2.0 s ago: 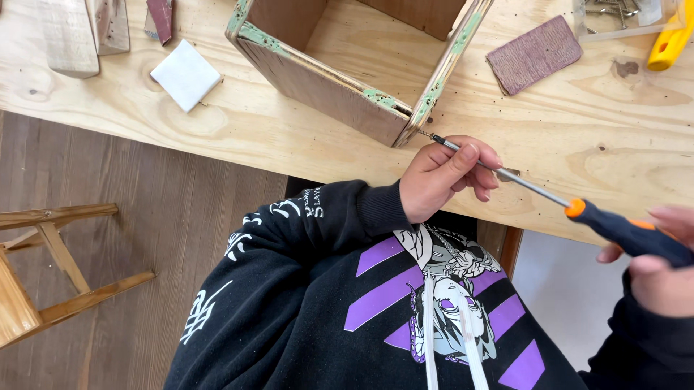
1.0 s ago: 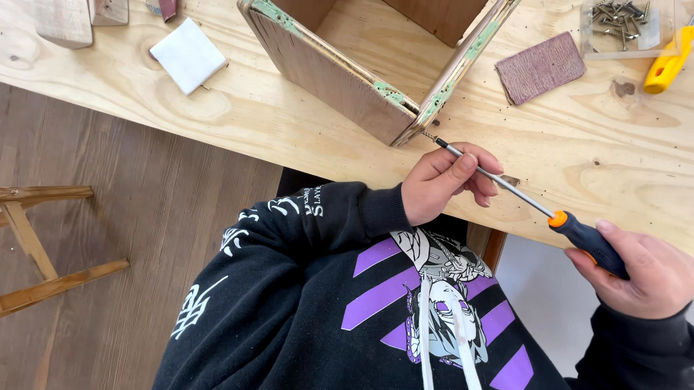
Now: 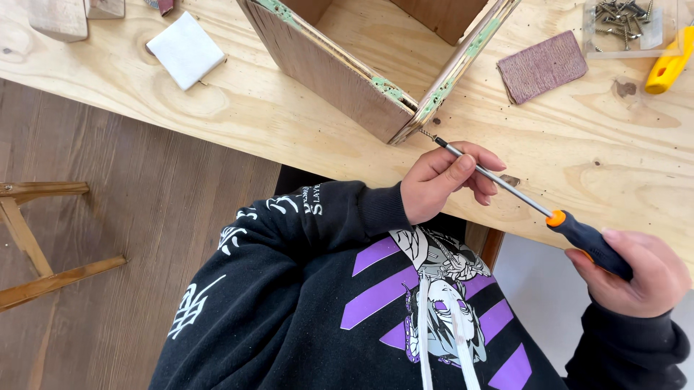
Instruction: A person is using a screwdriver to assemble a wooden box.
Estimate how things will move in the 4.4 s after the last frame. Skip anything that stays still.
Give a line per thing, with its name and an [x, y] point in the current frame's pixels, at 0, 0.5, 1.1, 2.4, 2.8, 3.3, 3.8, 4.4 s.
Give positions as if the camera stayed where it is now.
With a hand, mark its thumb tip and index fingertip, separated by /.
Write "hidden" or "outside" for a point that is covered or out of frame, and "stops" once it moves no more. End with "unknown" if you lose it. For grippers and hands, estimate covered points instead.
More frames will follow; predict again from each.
black and orange screwdriver: [550, 214] [553, 213] [532, 216] [559, 221] [556, 218] [562, 220] [560, 213] [553, 215]
small metal screw: [426, 133] [428, 134] [424, 135] [429, 139] [431, 140] [436, 146] [433, 142] [430, 144]
left hand: [471, 158]/[500, 167] [465, 164]/[494, 163] [432, 138]/[462, 146] [446, 144]/[474, 151] [446, 148]/[468, 175] [449, 155]/[475, 167] [448, 150]/[478, 154] [442, 152]/[480, 135]
right hand: [576, 246]/[605, 226] [603, 256]/[623, 233] [593, 243]/[559, 230] [584, 262]/[640, 233] [591, 266]/[636, 235] [597, 252]/[631, 236] [623, 265]/[672, 222] [652, 265]/[618, 226]

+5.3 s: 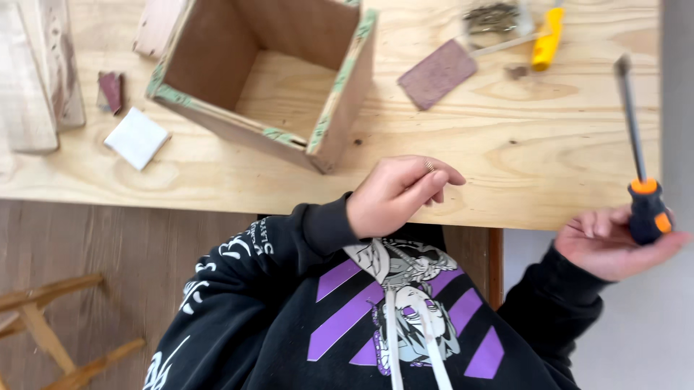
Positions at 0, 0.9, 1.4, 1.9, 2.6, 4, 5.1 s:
black and orange screwdriver: [642, 179] [518, 211] [443, 221] [440, 224] [447, 224] [446, 231] [455, 219]
open wooden box: [269, 74] [269, 74] [275, 80] [269, 88] [269, 86] [281, 54] [280, 55]
left hand: [436, 164]/[458, 167] [324, 257]/[348, 219] [328, 159]/[328, 128] [326, 158]/[327, 129] [326, 158]/[328, 127] [325, 158]/[300, 136] [323, 156]/[301, 135]
right hand: [678, 242]/[651, 209] [602, 248]/[576, 227] [506, 241]/[486, 231] [499, 241]/[479, 235] [519, 246]/[491, 232] [501, 260]/[491, 250] [512, 258]/[518, 230]

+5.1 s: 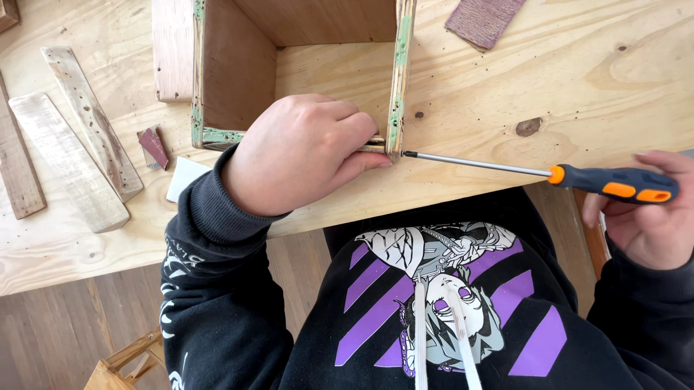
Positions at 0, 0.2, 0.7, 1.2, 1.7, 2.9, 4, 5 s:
black and orange screwdriver: [549, 173] [553, 174] [560, 183] [562, 178] [568, 175] [562, 174] [548, 175] [559, 184]
open wooden box: [301, 58] [303, 59] [301, 62] [298, 63] [298, 63] [303, 56] [322, 92] [322, 92]
left hand: [389, 158]/[356, 142] [390, 159]/[359, 142] [390, 161]/[359, 142] [390, 160]/[359, 141] [388, 161]/[354, 143] [386, 164]/[350, 148] [380, 241]/[370, 203] [414, 161]/[439, 147]
right hand: [646, 202]/[641, 164] [647, 204]/[638, 167] [644, 225]/[637, 193] [680, 215]/[665, 166] [672, 210]/[646, 179] [649, 208]/[661, 151] [686, 197]/[651, 156] outside/[648, 161]

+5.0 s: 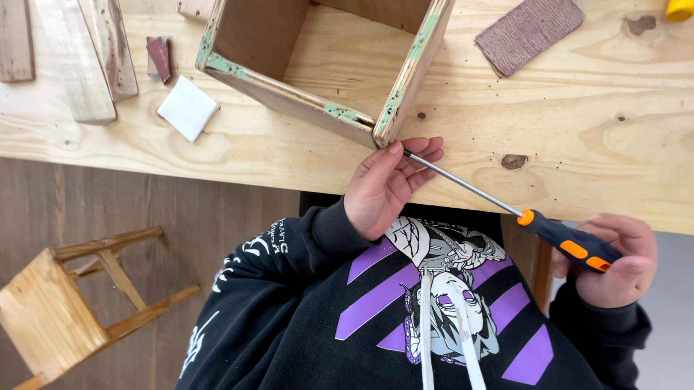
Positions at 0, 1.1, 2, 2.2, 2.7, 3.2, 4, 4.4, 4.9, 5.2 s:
black and orange screwdriver: [519, 213] [508, 210] [527, 208] [529, 208] [525, 203] [530, 202] [525, 205] [525, 208] [522, 210] [515, 210]
left hand: [398, 147]/[425, 142] [398, 145]/[426, 135] [393, 147]/[422, 129] [396, 148]/[423, 131] [391, 144]/[419, 123] [394, 138]/[428, 130] [398, 144]/[434, 118] [400, 139]/[440, 121] [403, 145]/[443, 117] [402, 146]/[443, 116]
right hand: [623, 261]/[600, 219] [574, 247]/[592, 218] [630, 236]/[618, 233] [637, 241]/[626, 234] [592, 257]/[626, 211] [602, 263]/[633, 214] [620, 261]/[614, 213] [611, 258]/[619, 219] [586, 257]/[611, 221] [593, 249]/[589, 220]

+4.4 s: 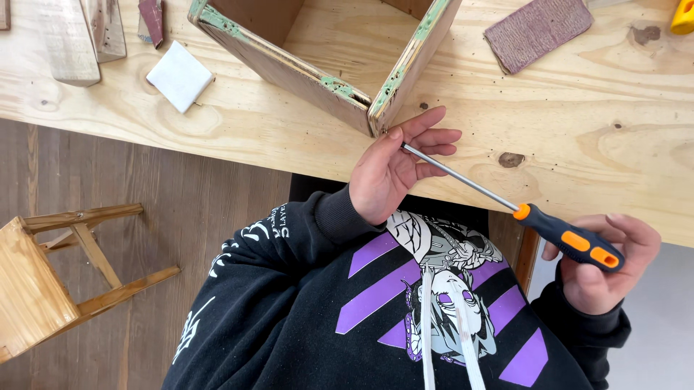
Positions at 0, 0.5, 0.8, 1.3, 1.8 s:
black and orange screwdriver: [516, 208] [512, 210] [506, 210] [512, 211] [540, 224]
small metal screw: [387, 134] [387, 136] [386, 136] [386, 133] [409, 138]
left hand: [400, 129]/[441, 114] [403, 136]/[444, 111] [401, 136]/[444, 109] [393, 133]/[423, 118] [420, 142]/[455, 132]
right hand: [594, 261]/[605, 225] [570, 260]/[596, 226] [577, 252]/[575, 225] [588, 271]/[596, 225] [596, 276]/[618, 246]

